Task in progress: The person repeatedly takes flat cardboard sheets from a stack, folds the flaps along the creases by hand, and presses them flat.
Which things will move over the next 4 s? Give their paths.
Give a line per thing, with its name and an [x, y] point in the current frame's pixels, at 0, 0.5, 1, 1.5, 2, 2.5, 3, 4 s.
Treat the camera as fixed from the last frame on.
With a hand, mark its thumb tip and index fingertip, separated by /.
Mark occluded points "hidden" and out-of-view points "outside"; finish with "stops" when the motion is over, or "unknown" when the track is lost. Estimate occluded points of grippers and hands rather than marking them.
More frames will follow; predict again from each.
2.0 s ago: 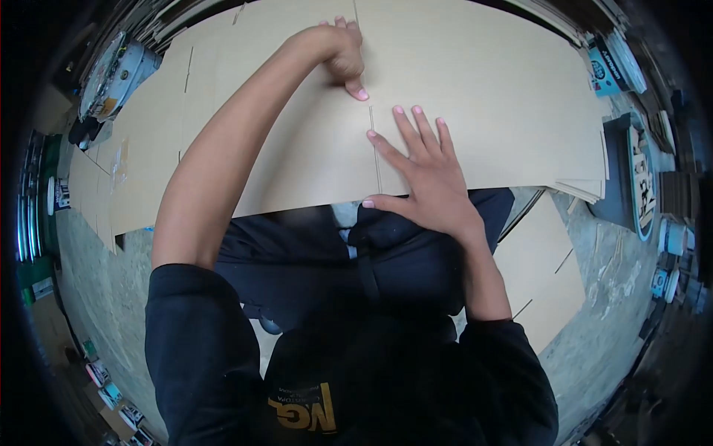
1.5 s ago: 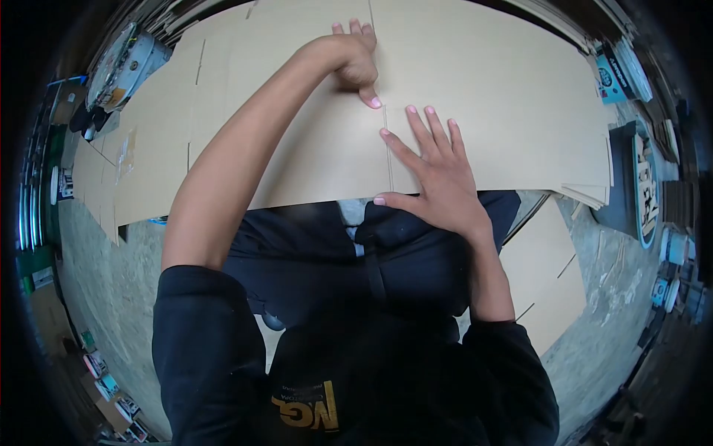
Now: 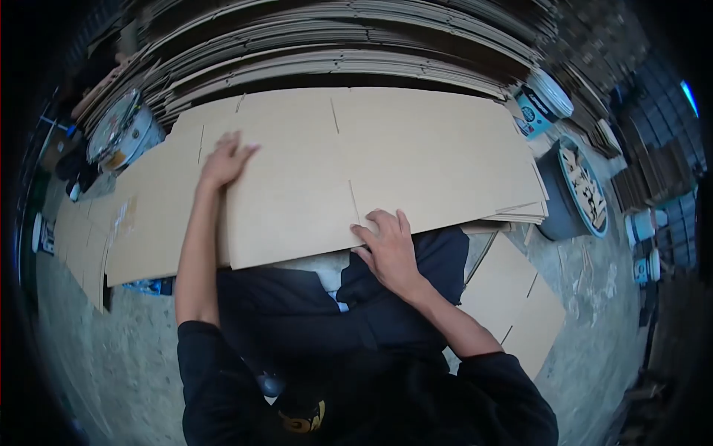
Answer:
slotted brown cardboard box blank: [348, 158] [362, 150] [595, 251] [514, 315] [514, 310] [516, 289] stops
slotted brown cardboard box blank: [184, 190] [184, 190] [184, 190] [184, 190] [184, 190] [374, 150] [360, 162] [340, 166]
left hand: [253, 146]/[235, 133] [215, 148]/[213, 146] [217, 151]/[211, 142] [217, 150]/[210, 141] [220, 150]/[210, 142] [233, 164]/[218, 156] [294, 199]/[257, 179] [195, 237]/[159, 244]
right hand: [358, 250]/[357, 226] [416, 179]/[415, 161] [621, 323]/[621, 306] [507, 367]/[504, 366] [511, 359]/[503, 362] [543, 209]/[549, 216] [575, 157]/[591, 161] [372, 198]/[388, 167]

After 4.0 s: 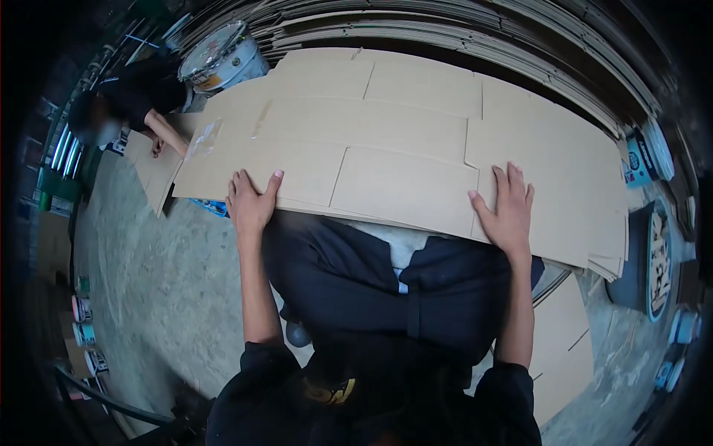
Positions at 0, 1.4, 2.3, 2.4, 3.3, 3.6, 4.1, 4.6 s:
slotted brown cardboard box blank: [451, 151] [458, 152] [464, 168] [464, 170] [471, 150] stops
left hand: [278, 174]/[238, 171] [450, 236]/[459, 185] [410, 129]/[397, 89] [410, 130]/[397, 88] [415, 132]/[395, 89] [424, 140]/[411, 108] unknown
right hand: [473, 194]/[498, 168] [495, 193]/[501, 171] [532, 180]/[547, 162] [562, 172]/[581, 161] [546, 179]/[567, 165] [484, 215]/[505, 187] [474, 249]/[499, 193] [468, 248]/[497, 190]

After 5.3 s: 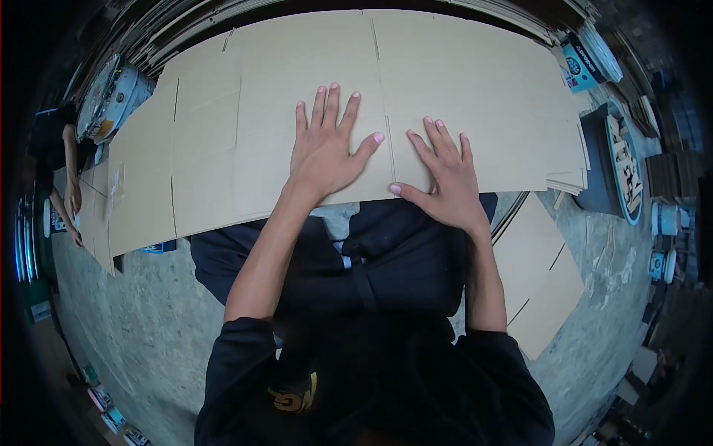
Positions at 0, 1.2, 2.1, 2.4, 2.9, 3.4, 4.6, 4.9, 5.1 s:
left hand: [377, 138]/[354, 92] [377, 137]/[352, 91] [407, 144]/[369, 77] [395, 144]/[369, 80] [373, 99]/[358, 39] [367, 99]/[359, 30] [368, 76]/[361, 32] [370, 77]/[368, 69] [368, 64]/[354, 41]
right hand: [394, 189]/[413, 132] [404, 174]/[413, 133] unknown

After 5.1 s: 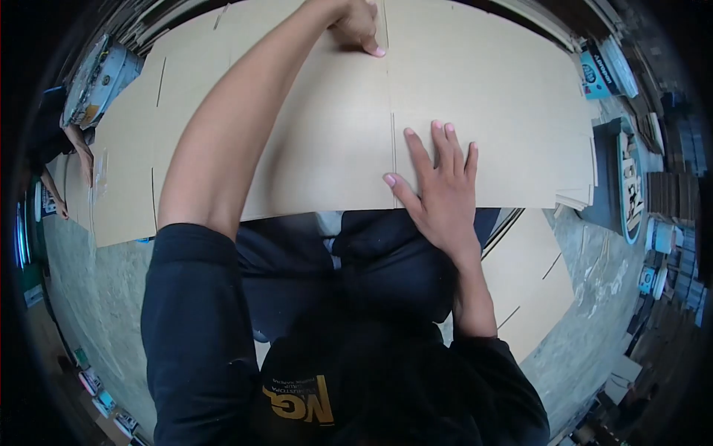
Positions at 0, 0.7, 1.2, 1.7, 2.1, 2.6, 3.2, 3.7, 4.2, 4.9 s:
left hand: [375, 50]/[360, 23] [371, 78]/[368, 13] [371, 90]/[376, 14] [370, 98]/[370, 37] [378, 109]/[380, 28] [378, 113]/[384, 23] [392, 156]/[365, 91] [380, 153]/[376, 126] [395, 160]/[377, 98] unknown
right hand: [391, 179]/[413, 133] [392, 179]/[415, 132] [392, 178]/[416, 130] [391, 177]/[415, 132] [392, 178]/[414, 134] [392, 179]/[416, 134] [379, 184]/[425, 113] [358, 170]/[401, 99] stops

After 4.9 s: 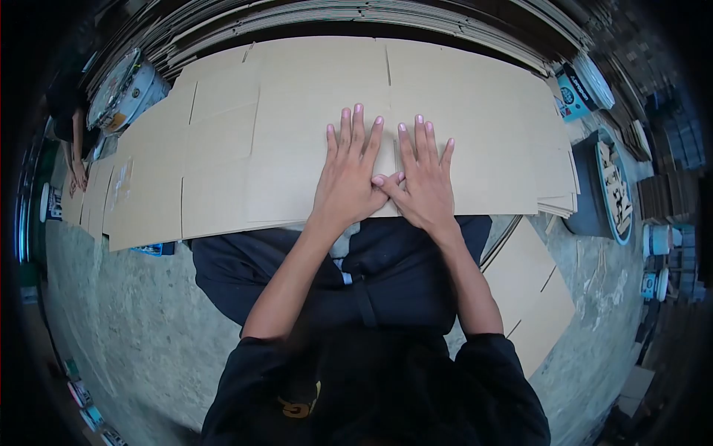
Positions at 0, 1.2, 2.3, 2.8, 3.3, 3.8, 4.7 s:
right hand: [371, 180]/[403, 126] [371, 182]/[397, 131] [375, 189]/[407, 133] [363, 209]/[388, 145] [404, 226]/[411, 163] [488, 335]/[430, 219] [474, 386]/[421, 251]

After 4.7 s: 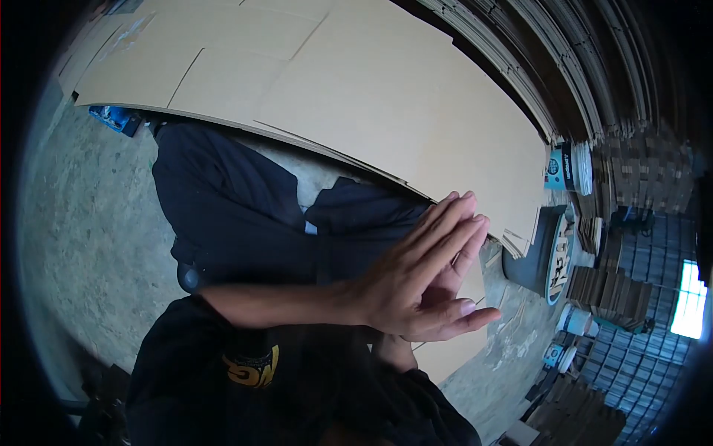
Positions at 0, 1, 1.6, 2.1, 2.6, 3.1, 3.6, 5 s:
left hand: [464, 304]/[474, 215] [257, 443]/[379, 314] [438, 202]/[442, 151] [418, 110]/[419, 78] unknown
right hand: [461, 354]/[435, 219] [425, 424]/[286, 329] [428, 207]/[454, 167] [439, 156]/[462, 147] [440, 155]/[462, 146] [393, 192]/[415, 168] [399, 188]/[411, 172] [398, 189]/[409, 171]

